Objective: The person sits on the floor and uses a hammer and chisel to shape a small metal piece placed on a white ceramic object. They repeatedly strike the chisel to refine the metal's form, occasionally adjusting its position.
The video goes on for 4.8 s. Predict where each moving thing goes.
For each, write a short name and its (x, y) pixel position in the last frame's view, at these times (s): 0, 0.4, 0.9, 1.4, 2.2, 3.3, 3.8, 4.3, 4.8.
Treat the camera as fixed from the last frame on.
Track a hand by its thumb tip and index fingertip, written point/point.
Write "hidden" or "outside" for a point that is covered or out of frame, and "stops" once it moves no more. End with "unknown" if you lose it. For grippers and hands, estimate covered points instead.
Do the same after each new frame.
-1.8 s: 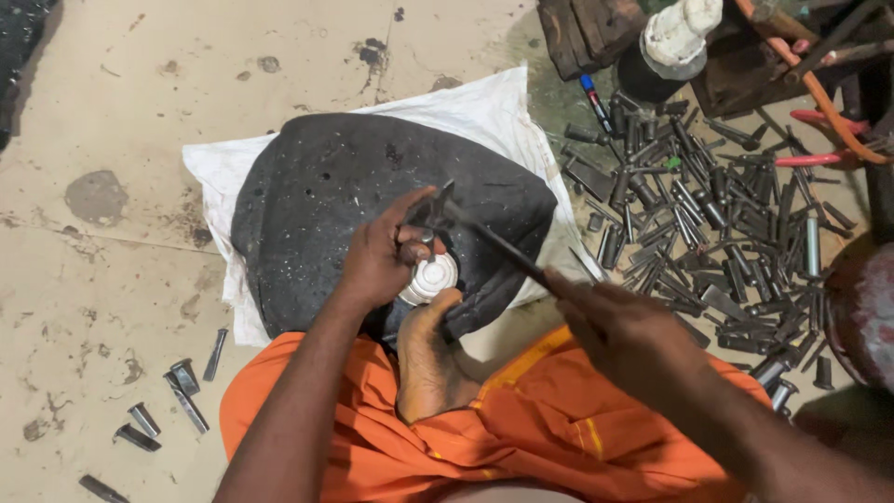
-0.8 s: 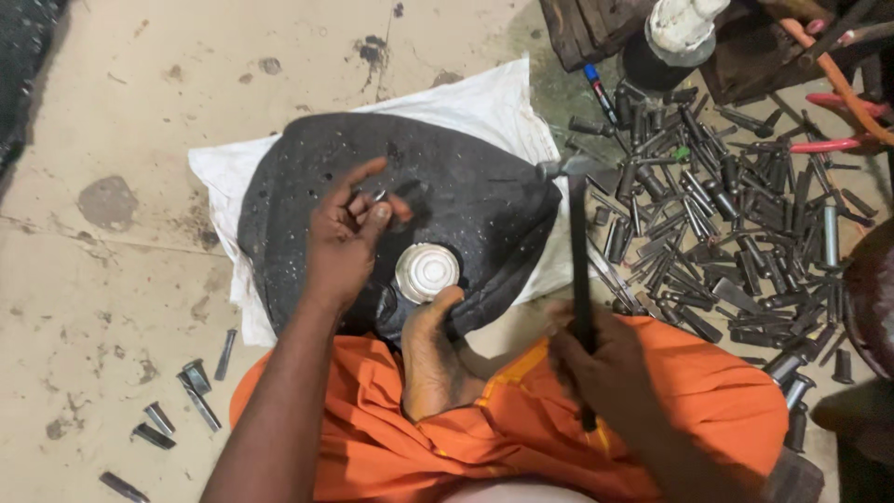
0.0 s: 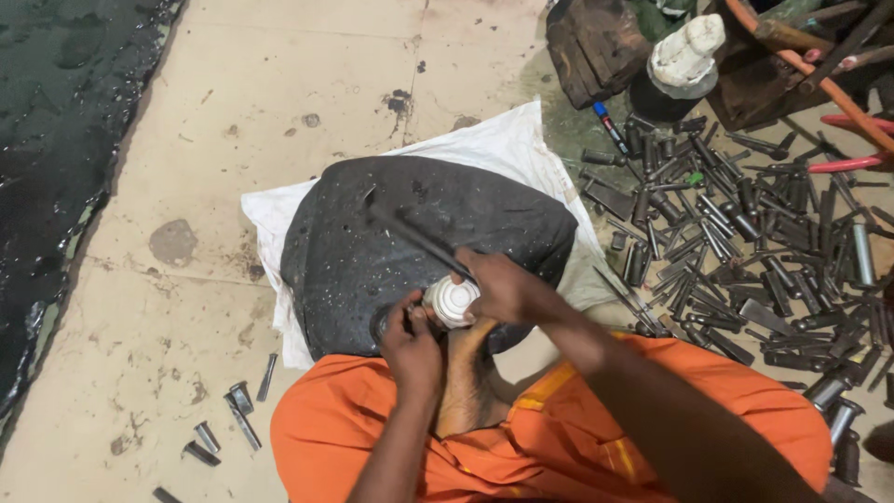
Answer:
hammer with dark handle: (444, 256) (451, 251) (550, 273) (532, 263) (524, 245) (549, 247) (532, 275) (587, 263) (571, 306)
small steel chisel: (415, 316) (373, 290) (438, 271) (445, 268) (438, 274) (445, 265) (452, 267) (459, 268) (465, 272)
left hand: (419, 311)/(421, 295) (385, 299)/(376, 277) (440, 271)/(438, 244) (446, 273)/(440, 222) (440, 276)/(424, 226) (445, 273)/(439, 217) (449, 274)/(455, 217) (451, 271)/(467, 219) (455, 274)/(478, 226)
right hand: (464, 313)/(459, 276) (482, 307)/(488, 295) (578, 318)/(573, 280) (570, 312)/(556, 275) (560, 294)/(532, 236) (567, 287)/(553, 243) (581, 320)/(560, 278) (611, 321)/(607, 272) (586, 361)/(591, 324)

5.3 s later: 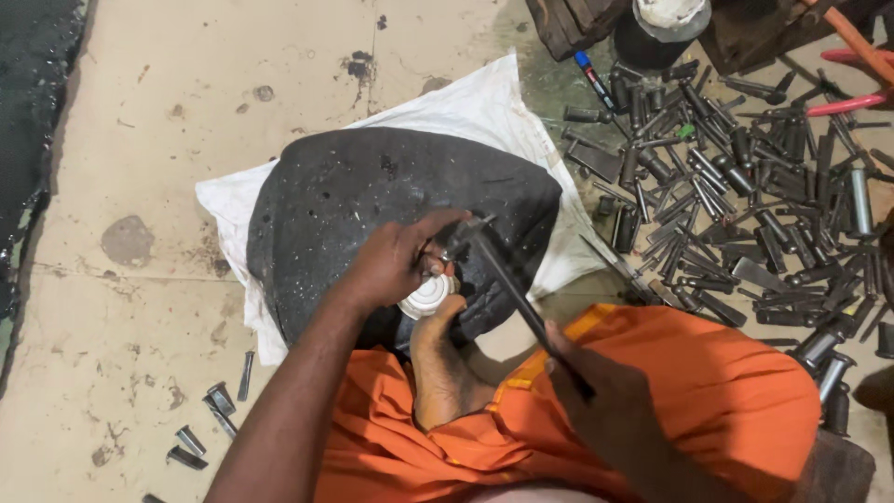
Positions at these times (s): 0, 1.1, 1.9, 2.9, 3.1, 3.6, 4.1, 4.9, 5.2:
hammer with dark handle: (522, 303) (517, 239) (485, 238) (537, 224) (512, 262) (550, 271) (568, 280) (554, 309) (546, 301)
small steel chisel: (443, 260) (410, 259) (413, 254) (422, 251) (424, 251) (435, 254) (440, 256) (432, 254) (428, 258)
left hand: (437, 265)/(464, 212) (411, 261)/(398, 220) (413, 258)/(392, 206) (418, 257)/(412, 200) (421, 257)/(418, 201) (426, 253)/(440, 202) (430, 258)/(452, 208) (440, 257)/(442, 231) (427, 261)/(435, 236)
right hand: (554, 369)/(553, 329) (561, 285)/(540, 225) (522, 287)/(496, 240) (568, 277)/(557, 239) (551, 315)/(536, 272) (568, 320)/(569, 292) (580, 341)/(591, 299) (565, 360)/(561, 319) (567, 350)/(565, 297)

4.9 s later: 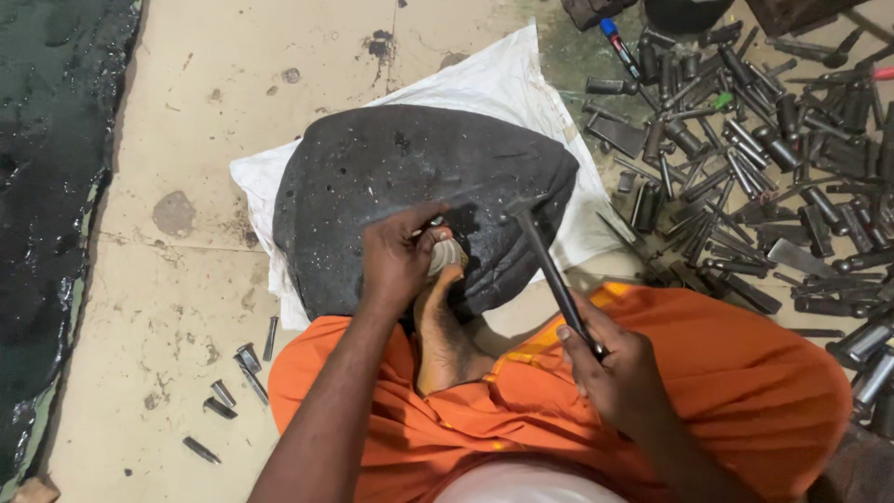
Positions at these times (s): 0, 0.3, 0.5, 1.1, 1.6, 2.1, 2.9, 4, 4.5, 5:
hammer with dark handle: (556, 284) (542, 273) (532, 251) (564, 244) (559, 263) (518, 279) (571, 288) (580, 205) (523, 260) (553, 277)
small steel chisel: (433, 225) (430, 230) (431, 228) (437, 233) (443, 235) (445, 241) (411, 208) (424, 222) (438, 228) (446, 233)
left hand: (442, 229)/(443, 203) (430, 233)/(437, 208) (432, 230)/(431, 198) (428, 238)/(437, 189) (431, 239)/(448, 189) (449, 247)/(457, 189) (415, 221)/(427, 182) (426, 224)/(417, 180) (436, 230)/(440, 182) (438, 234)/(456, 180)
right hand: (564, 335)/(564, 295) (562, 323)/(562, 269) (567, 304)/(562, 255) (569, 294)/(558, 252) (577, 313)/(571, 276) (553, 340)/(548, 295) (577, 340)/(584, 299) (596, 268)/(598, 213) (554, 321)/(547, 283) (566, 327)/(566, 281)

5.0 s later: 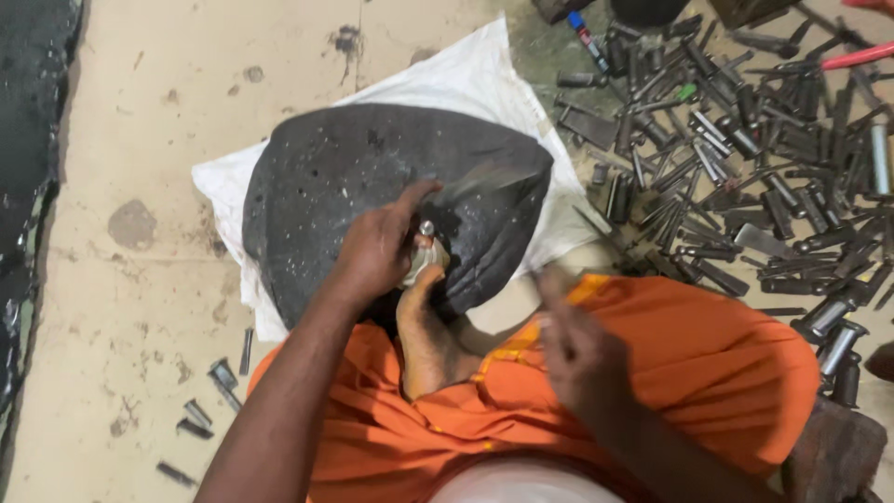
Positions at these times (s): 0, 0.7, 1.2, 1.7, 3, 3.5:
hammer with dark handle: (536, 272) (548, 287) (542, 303) (547, 308) (538, 250) (534, 209)
small steel chisel: (426, 233) (401, 217) hidden hidden (422, 213) (431, 209)
round silvery-white ridged metal piece: (425, 261) (425, 261) (418, 258) (443, 254) stops
left hand: (418, 235)/(434, 180) (400, 238)/(405, 171) (412, 287)/(433, 229) (446, 245)/(425, 229) (438, 220)/(437, 187) (440, 210)/(435, 176)
right hand: (551, 322)/(549, 277) (547, 329)/(560, 290) (526, 338)/(525, 332) (537, 344)/(530, 336) (565, 303)/(552, 242) (559, 270)/(548, 213)

